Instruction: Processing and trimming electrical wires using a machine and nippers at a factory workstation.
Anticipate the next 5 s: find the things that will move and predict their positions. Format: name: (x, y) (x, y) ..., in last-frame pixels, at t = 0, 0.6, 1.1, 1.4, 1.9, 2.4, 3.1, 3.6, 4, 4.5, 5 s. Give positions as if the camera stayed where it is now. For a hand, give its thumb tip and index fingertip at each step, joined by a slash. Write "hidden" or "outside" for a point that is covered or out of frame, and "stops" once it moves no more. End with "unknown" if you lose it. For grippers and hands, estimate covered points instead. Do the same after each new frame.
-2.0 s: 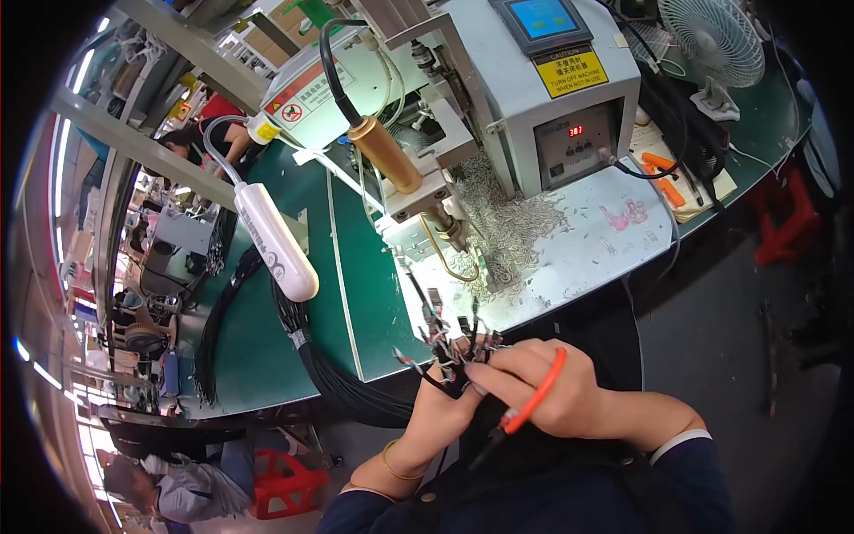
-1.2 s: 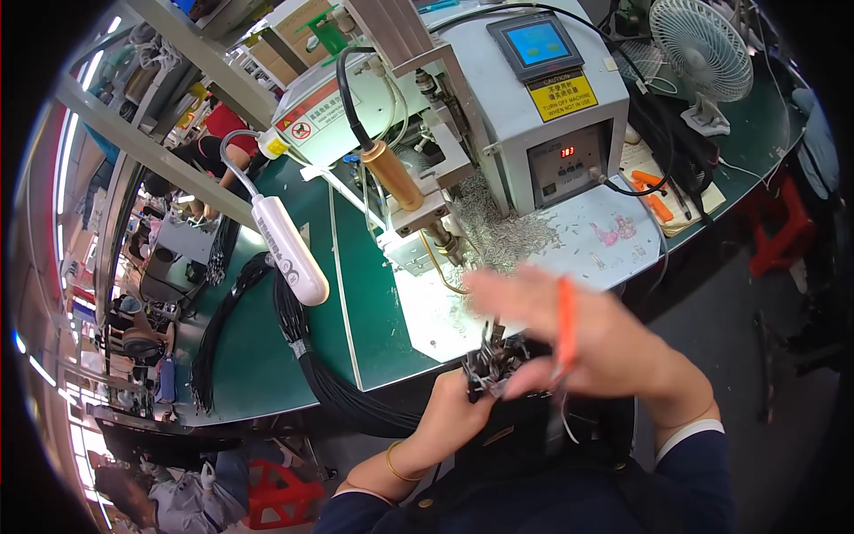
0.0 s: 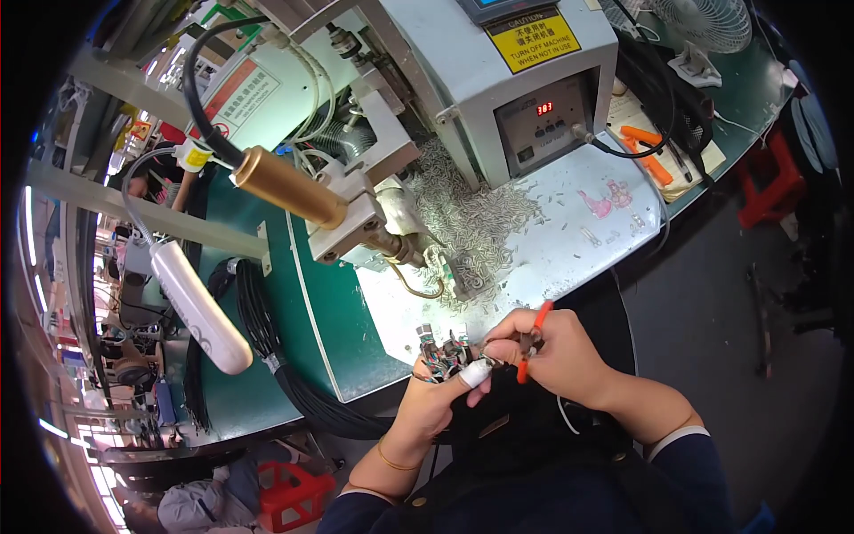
bundle of black cables with connectors: (303, 395) (305, 383) (306, 380) (308, 378) (308, 376) (305, 369) (309, 364) (304, 369) (300, 381) stops
orange-handled nippers: (531, 343) (499, 377) (508, 386) (518, 371) (494, 370) (472, 258) (469, 274) (510, 309) (499, 344) (507, 324) (500, 341)
left hand: (484, 371)/(490, 358) (458, 357)/(452, 348) (464, 370)/(450, 355) (457, 369)/(441, 355) (445, 356)/(436, 344) (426, 289)/(429, 282) (423, 306)/(422, 293) (427, 330)/(431, 319) (455, 369)/(460, 354) (462, 380)/(468, 364) (466, 382)/(458, 358)
right hand: (492, 352)/(489, 345) (472, 358)/(473, 345) (483, 359)/(482, 352) (473, 369)/(483, 353) (474, 383)/(507, 384) (452, 271)/(466, 281) (453, 283)/(469, 282) (470, 305)/(482, 309) (468, 345)/(468, 342) (465, 341)/(470, 336) (459, 346)/(475, 339)

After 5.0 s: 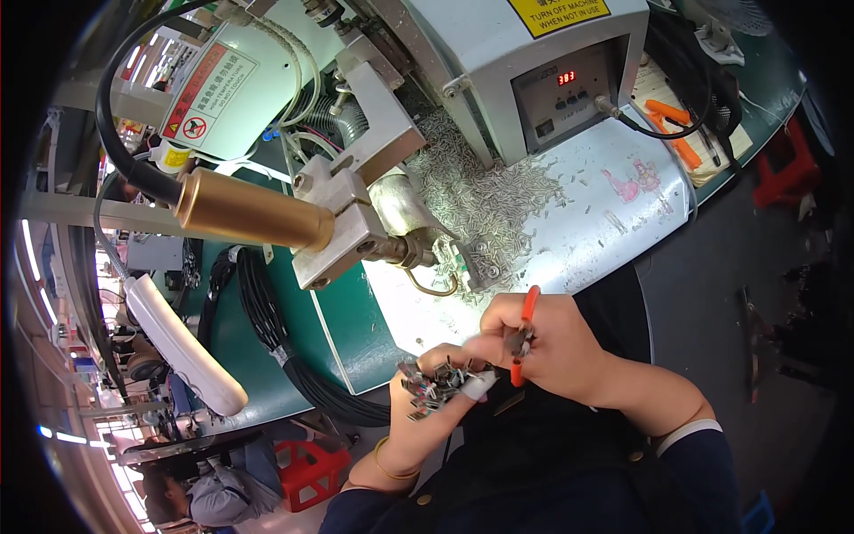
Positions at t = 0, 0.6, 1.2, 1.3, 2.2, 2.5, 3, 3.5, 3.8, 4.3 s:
bundle of black cables with connectors: (308, 384) (310, 383) (311, 384) (311, 384) (312, 380) (313, 379) (316, 366) (313, 367) (312, 369) (311, 378)
orange-handled nippers: (519, 340) (513, 318) (519, 397) (519, 388) (505, 368) (524, 336) (487, 253) (487, 256) (514, 285) (507, 320)
left hand: (482, 380)/(474, 355) (467, 355)/(456, 340) (453, 359)/(458, 335) (456, 362)/(462, 340) (462, 362)/(449, 349) (448, 311)/(445, 302) (439, 280)/(440, 270) (437, 285)/(439, 272) (439, 312)/(448, 297) (461, 354)/(453, 344)
right hand: (475, 346)/(493, 337) (475, 349)/(493, 362) (498, 349)/(487, 337) (498, 348)/(491, 338) (481, 383)/(519, 371) (488, 349)/(513, 362) (470, 267)/(484, 267) (472, 267)/(484, 267) (479, 294)/(491, 298) (476, 338)/(493, 343)

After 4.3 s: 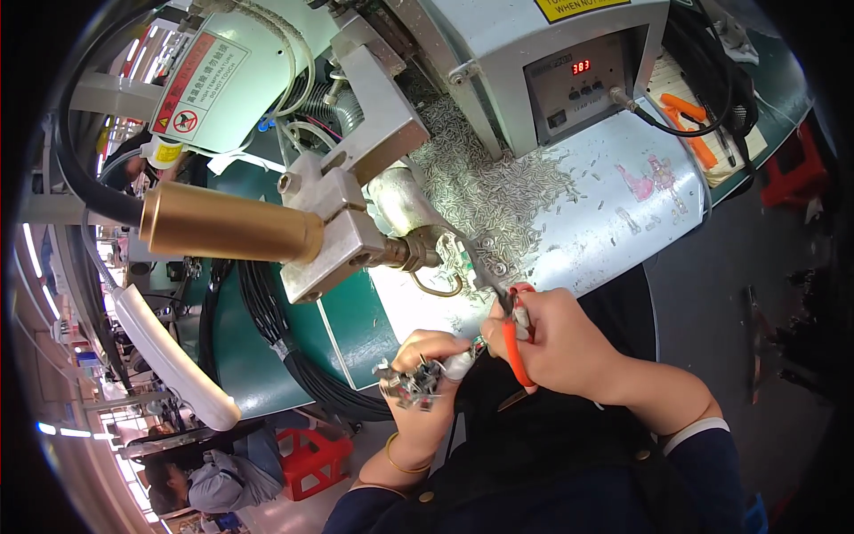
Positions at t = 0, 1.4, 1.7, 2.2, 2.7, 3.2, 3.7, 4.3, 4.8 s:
bundle of black cables with connectors: (310, 379) (312, 380) (312, 378) (312, 376) (319, 362) (311, 367) (312, 376) (315, 368) (429, 397)
orange-handled nippers: (514, 320) (532, 342) (518, 357) (530, 308) (492, 252) (497, 258) (533, 322) (494, 247) (493, 251)
left hand: (464, 355)/(457, 345) (472, 351)/(457, 339) (463, 357)/(451, 346) (450, 292)/(445, 282) (442, 278)/(443, 271) (448, 285)/(447, 276) (457, 349)/(449, 330) (444, 280)/(444, 269) (434, 285)/(439, 270)
right hand: (481, 339)/(499, 344) (490, 341)/(495, 335) (487, 376)/(525, 364) (495, 311)/(511, 323) (473, 260)/(490, 253) (476, 267)/(488, 261) (483, 337)/(489, 348) (479, 260)/(494, 261) (469, 263)/(488, 257)

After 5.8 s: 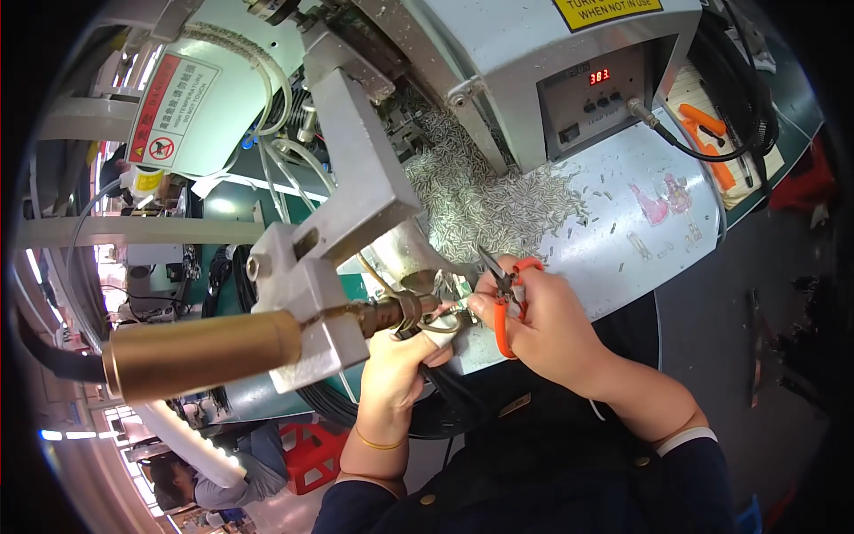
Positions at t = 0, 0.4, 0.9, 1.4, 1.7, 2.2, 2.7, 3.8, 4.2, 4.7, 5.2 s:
orange-handled nippers: (507, 291) (526, 373) (523, 358) (521, 409) (522, 386) (511, 383) (531, 298) (512, 308) (515, 381) (547, 356) (536, 347)
left hand: (442, 326)/(446, 298) (472, 380)/(475, 352) (477, 388)/(467, 370) (466, 377)/(465, 365) (472, 371)/(459, 360) (467, 375)/(453, 364) (445, 303)/(445, 291) (442, 340)/(449, 325) (474, 384)/(476, 362) (489, 389)/(486, 367) (482, 377)/(478, 371)
right hand: (476, 301)/(489, 297) (509, 337)/(512, 318) (499, 363)/(515, 353) (493, 372)/(500, 358) (494, 374)/(495, 364) (493, 390)/(536, 384) (499, 304)/(517, 313) (483, 321)/(492, 313) (498, 361)/(492, 354) (510, 370)/(508, 356) (500, 358)/(505, 385)

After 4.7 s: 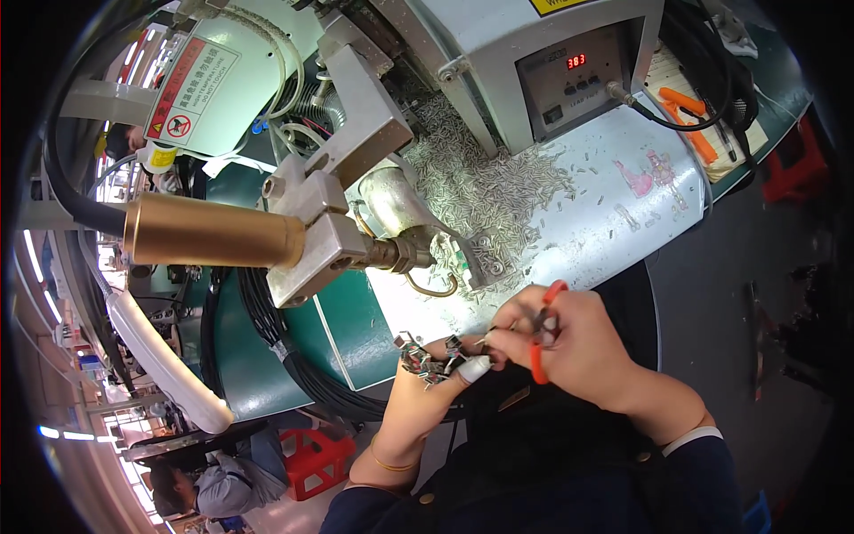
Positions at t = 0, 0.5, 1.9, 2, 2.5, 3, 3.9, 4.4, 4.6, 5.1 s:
orange-handled nippers: (543, 327) (532, 317) (517, 356) (511, 361) (529, 295) (487, 249) (547, 320) (535, 344) (516, 324) (515, 396)
left hand: (487, 364)/(484, 344) (480, 351)/(476, 343) (466, 352)/(458, 336) (469, 350)/(458, 334) (444, 292)/(444, 278) (438, 282)/(438, 270) (458, 342)/(456, 321) (470, 352)/(458, 341) (479, 360)/(466, 350) (467, 363)/(459, 347)
right hand: (507, 342)/(505, 329) (496, 328)/(503, 358) (497, 380)/(535, 363) (491, 380)/(531, 367) (494, 308)/(515, 319) (467, 264)/(483, 264) (516, 296)/(522, 277) (497, 347)/(502, 350) (488, 354)/(491, 355) (509, 349)/(502, 343)

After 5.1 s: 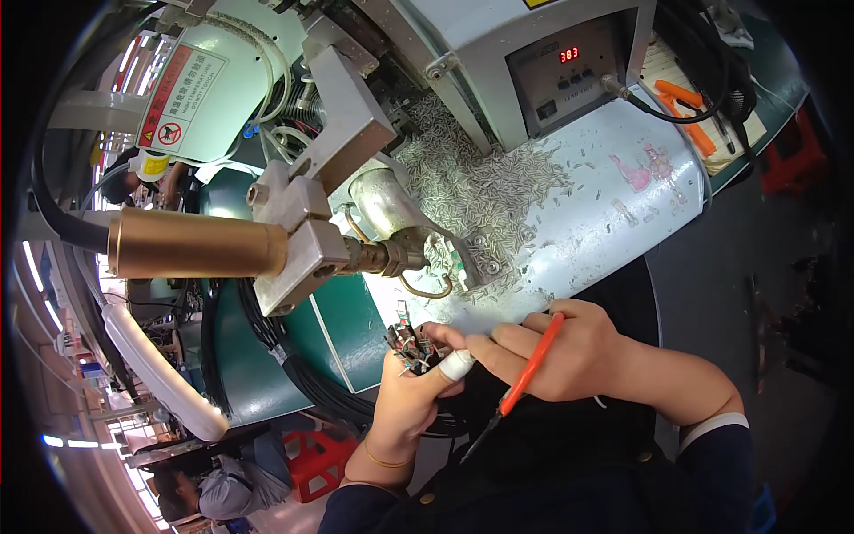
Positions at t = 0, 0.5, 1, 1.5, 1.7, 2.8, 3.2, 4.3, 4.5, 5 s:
orange-handled nippers: (514, 395) (537, 367) (508, 364) (506, 251) (480, 241) (523, 336) (520, 319) (535, 358) (522, 360) (515, 352)
left hand: (464, 363)/(456, 346) (464, 362)/(457, 348) (464, 353)/(454, 340) (432, 277)/(434, 265) (429, 277)/(429, 266) (462, 349)/(465, 323) (477, 358)/(475, 349) (471, 363)/(457, 350) (465, 367)/(454, 353) (451, 323)/(449, 311)
right hand: (507, 347)/(499, 343) (489, 367)/(498, 350) (487, 380)/(524, 369) (483, 254)/(499, 264) (466, 258)/(480, 258) (507, 310)/(499, 285) (496, 331)/(503, 330) (494, 372)/(484, 345) (491, 374)/(509, 359) (484, 363)/(515, 366)

